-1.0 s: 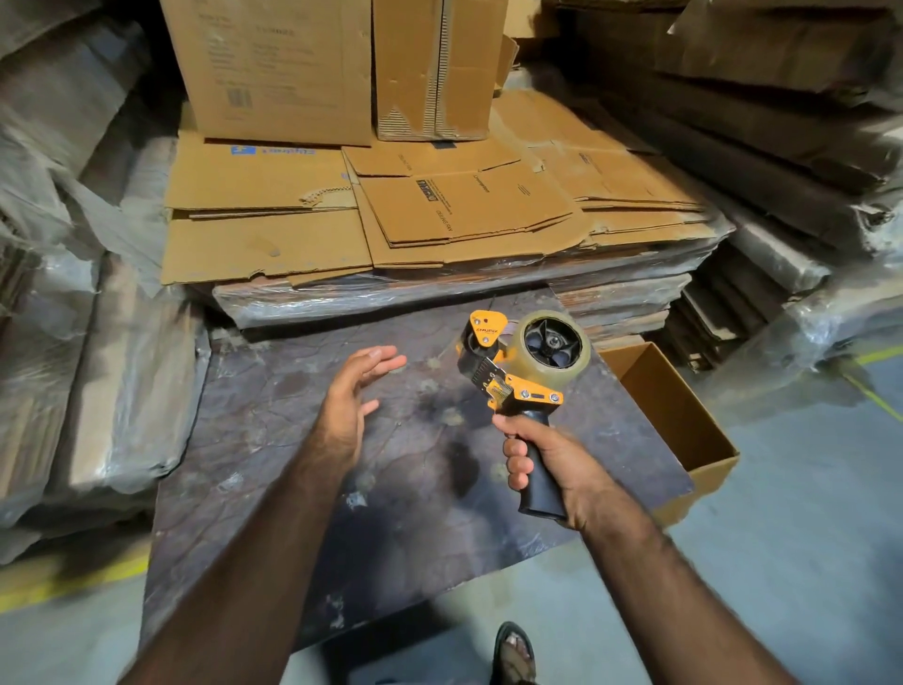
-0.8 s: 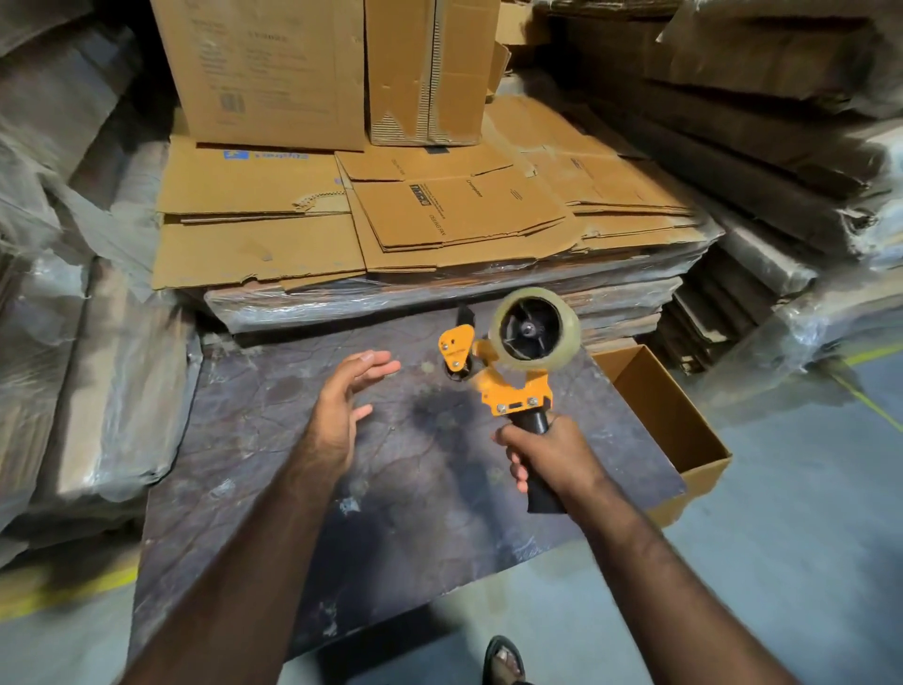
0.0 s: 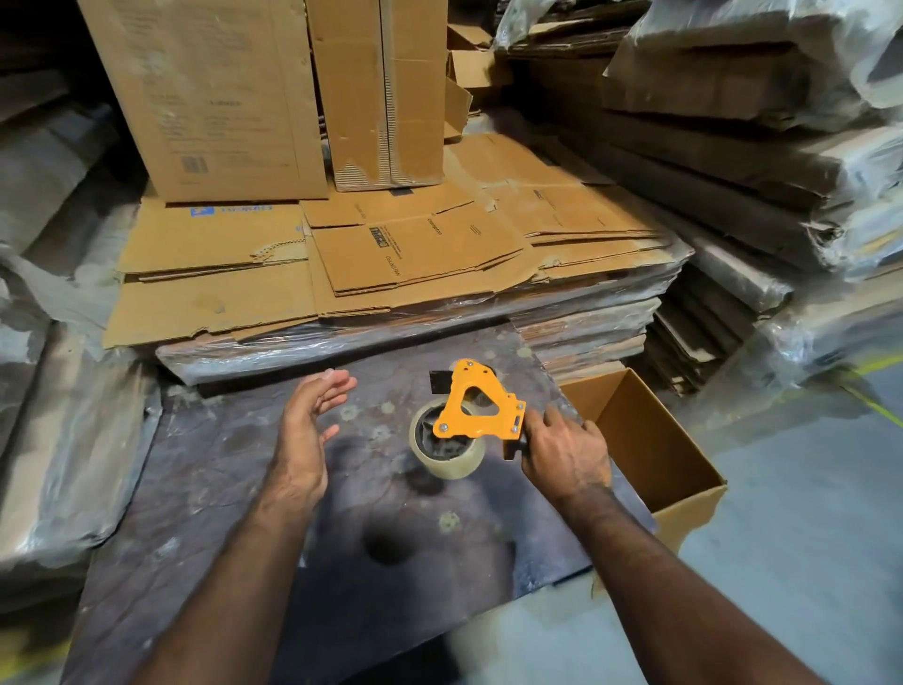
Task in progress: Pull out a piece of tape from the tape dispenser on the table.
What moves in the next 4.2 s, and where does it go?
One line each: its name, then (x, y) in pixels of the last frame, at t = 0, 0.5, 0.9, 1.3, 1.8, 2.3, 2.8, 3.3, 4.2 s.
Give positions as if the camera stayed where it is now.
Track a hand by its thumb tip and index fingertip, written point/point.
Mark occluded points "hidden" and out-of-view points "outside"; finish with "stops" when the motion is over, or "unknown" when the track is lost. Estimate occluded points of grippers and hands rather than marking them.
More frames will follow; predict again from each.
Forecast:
orange tape dispenser with clear tape roll: (477, 419) (480, 394) (507, 371) (508, 376) (510, 384) (555, 430) (585, 531) (607, 534) (624, 542)
left hand: (326, 371)/(351, 370) (363, 368)/(377, 372) (391, 372)/(396, 373) (461, 406)/(430, 366) (455, 407)/(483, 442) (487, 436)/(488, 432) (539, 480)/(538, 478) (560, 474)/(554, 471) (552, 501)/(583, 484)
right hand: (528, 445)/(537, 431) (513, 434)/(525, 427) (485, 421)/(506, 440) (491, 433)/(517, 440) (505, 442)/(528, 445) (563, 481)/(586, 496) (598, 578)/(621, 597) (628, 578)/(653, 602) (643, 586)/(666, 608)

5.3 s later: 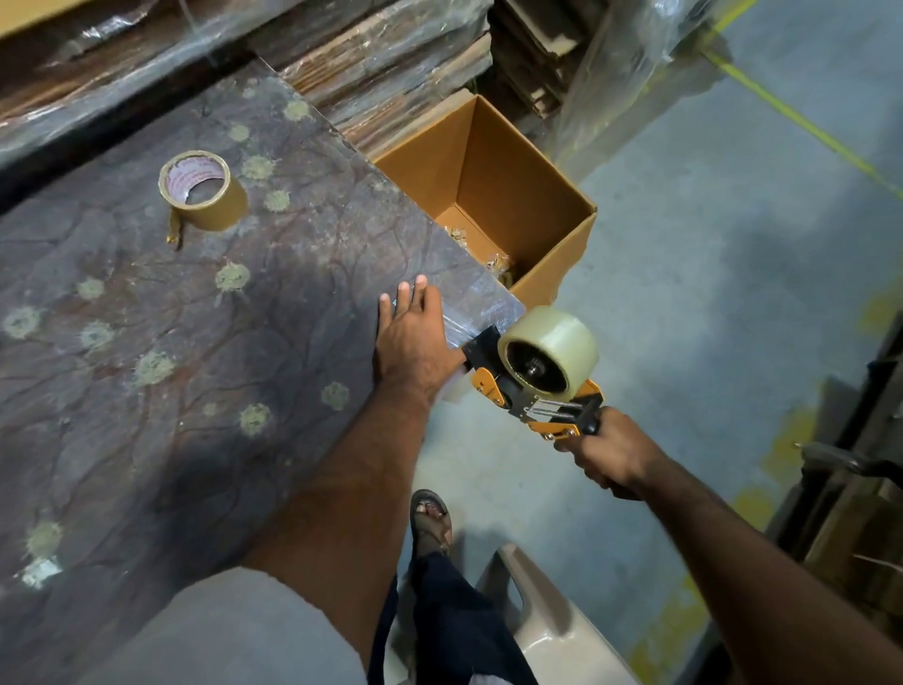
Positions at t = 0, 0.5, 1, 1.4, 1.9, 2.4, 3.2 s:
orange tape dispenser with clear tape roll: (536, 381) (547, 440) (593, 391) (425, 310) (26, 324) (130, 239) (253, 268)
left hand: (482, 345)/(425, 281) (487, 340)/(428, 279) (452, 323)/(419, 293) (267, 315)/(246, 322) outside outside outside/(21, 437)
right hand: (562, 447)/(572, 450) (589, 494)/(591, 499) (584, 460)/(614, 474) (401, 411)/(429, 442) (54, 434)/(73, 454) (185, 346)/(195, 325) (328, 319)/(336, 280)

